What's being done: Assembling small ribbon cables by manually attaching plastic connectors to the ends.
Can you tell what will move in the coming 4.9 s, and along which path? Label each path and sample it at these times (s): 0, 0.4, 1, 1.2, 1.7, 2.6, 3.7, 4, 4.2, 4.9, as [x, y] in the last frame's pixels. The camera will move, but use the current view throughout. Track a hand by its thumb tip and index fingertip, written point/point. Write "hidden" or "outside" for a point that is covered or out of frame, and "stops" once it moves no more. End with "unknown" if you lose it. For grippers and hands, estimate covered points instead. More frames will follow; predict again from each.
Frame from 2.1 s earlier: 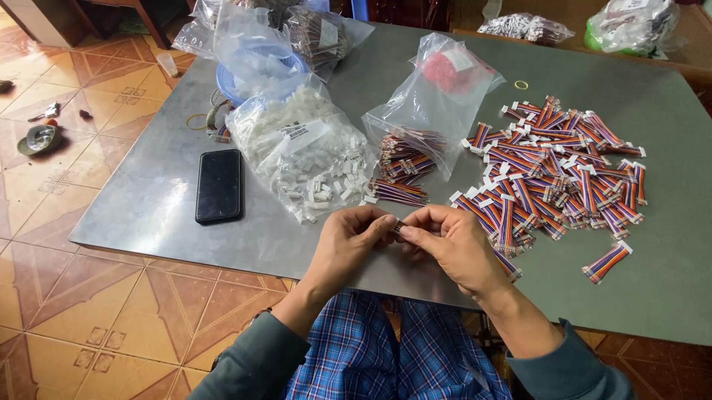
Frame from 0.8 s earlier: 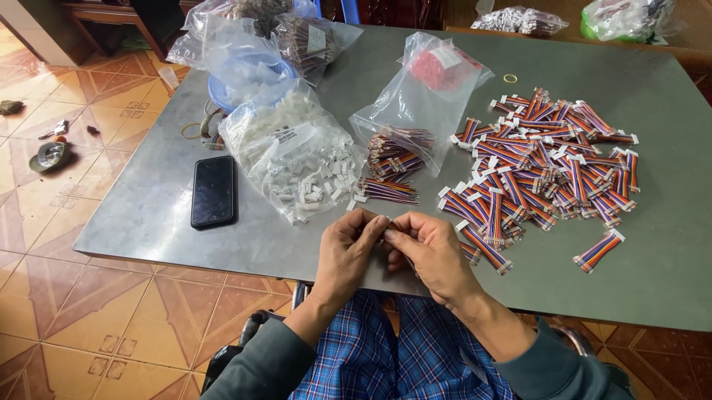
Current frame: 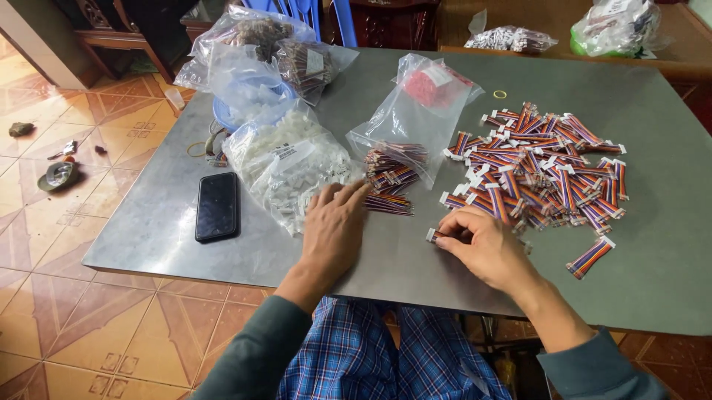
striped ribbon cable: [447, 237] [450, 236] [447, 235] [495, 259] stops
striped ribbon cable: hidden hidden [373, 201] [382, 218] [400, 235] [396, 233] [395, 231] [403, 229] [393, 233] [394, 268]
left hand: [361, 210]/[369, 189] [364, 212]/[369, 209] [363, 219]/[357, 199] [376, 237]/[368, 214] [395, 253]/[386, 215] [393, 256]/[377, 204] [389, 250]/[374, 202] [390, 248]/[376, 209] [390, 254]/[374, 205] [390, 241]/[388, 230]
right hand: [441, 243]/[442, 236] [444, 239]/[445, 235] [442, 238]/[445, 235] [402, 233]/[403, 230] [383, 250]/[388, 246] [379, 244]/[387, 243] [375, 245]/[384, 244] [384, 238]/[390, 239] [376, 244]/[383, 246] [372, 254]/[387, 264]

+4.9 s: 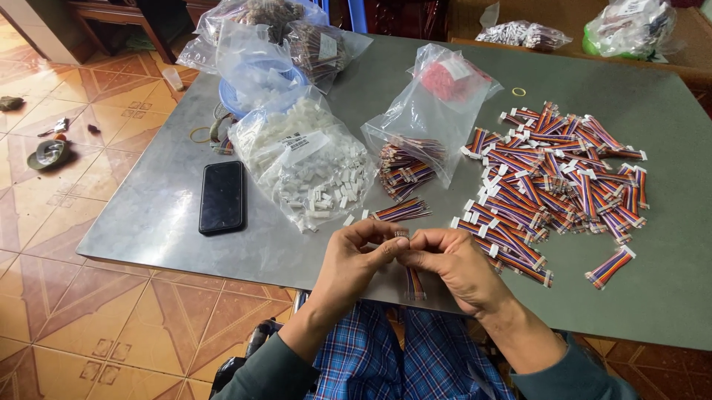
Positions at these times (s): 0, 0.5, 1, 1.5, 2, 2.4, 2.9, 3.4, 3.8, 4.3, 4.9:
striped ribbon cable: [411, 269] [423, 282] [399, 243] [419, 231] [411, 230] [409, 226] [404, 229] [405, 228] [409, 231] [413, 237] [414, 238]
small white plastic connector: [348, 220] [348, 220] [348, 220] [371, 225] [396, 230] [389, 220] [393, 222] [395, 224] [399, 227] [402, 235] [402, 234]
left hand: [409, 241]/[404, 228] [420, 250]/[411, 251] [392, 232]/[385, 247] [354, 224]/[345, 220] [403, 237]/[395, 223] [386, 220]/[395, 208] [389, 219]/[397, 213] [390, 220]/[398, 212] [397, 224]/[402, 213] [396, 235]/[401, 219] [393, 239]/[401, 224]
right hand: [389, 254]/[403, 264] [401, 269]/[409, 272] [395, 243]/[392, 250] [413, 232]/[415, 240] [408, 232]/[409, 236] [408, 228]/[412, 236] [405, 230]/[408, 236] [409, 231]/[409, 236] [412, 235]/[415, 240] [410, 240]/[417, 245] [413, 242]/[415, 249]

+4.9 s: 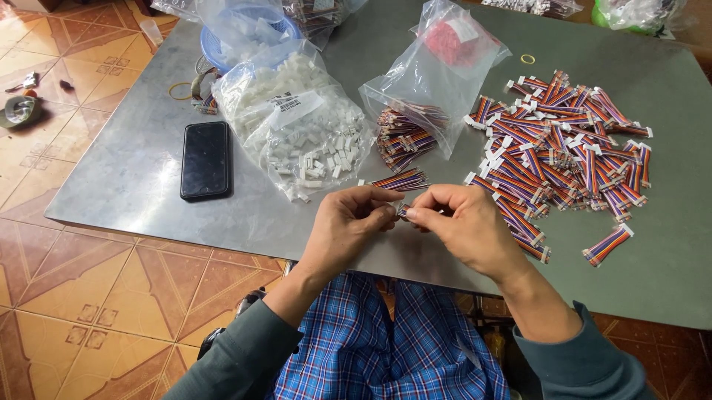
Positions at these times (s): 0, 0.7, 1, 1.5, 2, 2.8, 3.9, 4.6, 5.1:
left hand: [390, 212]/[399, 197] [393, 210]/[399, 195] [393, 210]/[398, 194] [388, 210]/[396, 194] [388, 210]/[396, 194] [388, 208]/[395, 193] [391, 195]/[397, 196] [397, 191]/[402, 206] [388, 188]/[392, 212]
right hand: [411, 216]/[412, 224] [403, 224]/[414, 227] [406, 217]/[409, 221] [401, 212]/[404, 215] [399, 220]/[409, 220] [407, 213]/[408, 218] [399, 212]/[401, 216] [399, 202]/[392, 213] [392, 211]/[392, 215]

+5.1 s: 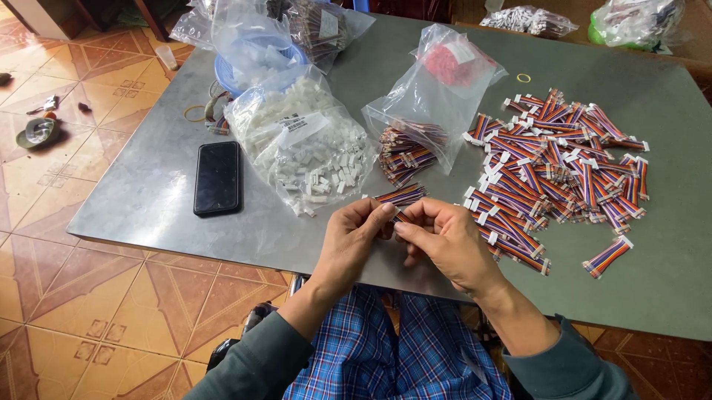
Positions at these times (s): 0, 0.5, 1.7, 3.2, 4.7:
striped ribbon cable: [403, 221] [402, 224] [409, 215] [410, 222] [489, 222]
small white plastic connector: [396, 214] [397, 214] [396, 207] [400, 217] [466, 217]
left hand: [391, 203]/[395, 226] [395, 204]/[399, 223] [387, 197]/[397, 201] [396, 211]/[396, 220] [372, 210]/[379, 202]
right hand: [395, 225]/[395, 229] [391, 220]/[393, 226] [401, 223]/[401, 228] [397, 232]/[399, 229] [473, 230]/[476, 219]

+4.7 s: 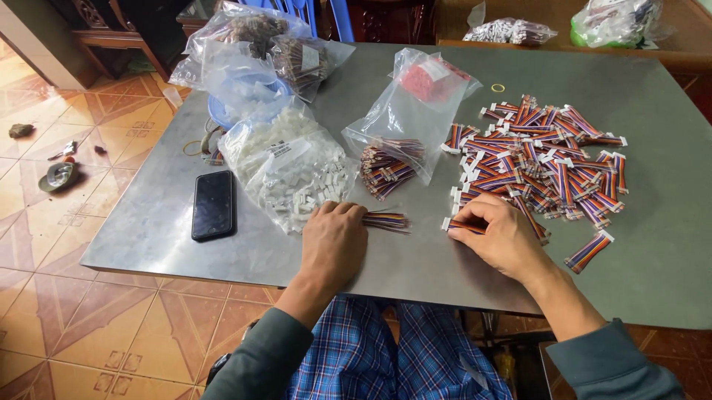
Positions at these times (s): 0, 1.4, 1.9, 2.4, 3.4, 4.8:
striped ribbon cable: [467, 227] [501, 227] stops
small white plastic connector: [446, 223] [483, 243] stops
striped ribbon cable: hidden [389, 224] [392, 233] [395, 257] [381, 244] [385, 227]
small white plastic connector: hidden [345, 213] [345, 213] [345, 213] [345, 213] [369, 225]
left hand: [358, 224]/[364, 216] [389, 247]/[370, 206] [391, 263]/[375, 208] [381, 241]/[380, 227] [378, 234]/[378, 243] [366, 222]/[371, 218]
right hand: [454, 235]/[457, 225] [375, 243]/[379, 238] [383, 239]/[383, 236] [384, 246]/[388, 250] [372, 249]/[374, 252] [389, 228]/[390, 240]

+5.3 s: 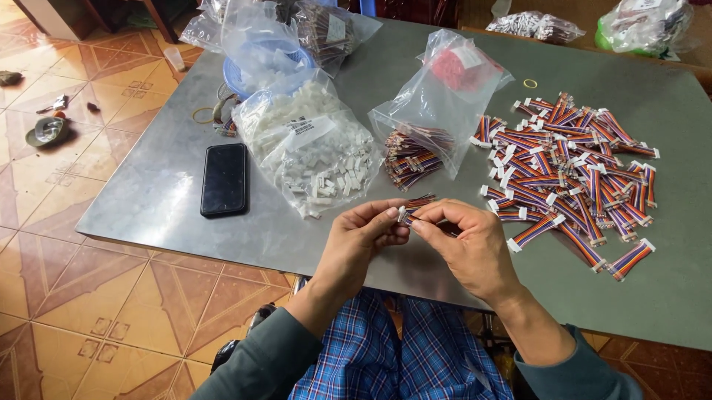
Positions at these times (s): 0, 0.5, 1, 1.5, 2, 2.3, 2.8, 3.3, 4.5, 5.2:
striped ribbon cable: [414, 221] [417, 223] [419, 228] [422, 230] [427, 230] [422, 230] [420, 230] [419, 230] [408, 227] [411, 228]
small white plastic connector: [402, 213] [405, 218] [409, 223] [412, 225] [409, 225] [412, 229] [412, 228] [410, 229] [405, 223] [408, 222]
left hand: [397, 211]/[405, 204] [400, 213]/[406, 205] [406, 217]/[411, 209] [411, 226]/[415, 209] [403, 229]/[409, 213] [405, 233]/[411, 218] [402, 232]/[408, 217] [401, 234]/[409, 218] [407, 213]/[411, 224] [401, 213]/[402, 229]
right hand: [415, 223]/[418, 232] [417, 224]/[420, 236] [420, 230]/[421, 240] [421, 232]/[425, 240] [419, 229]/[423, 246] [422, 233]/[423, 234] [418, 233]/[420, 238] [420, 229]/[419, 233] [411, 225]/[406, 233] [405, 233]/[405, 235]

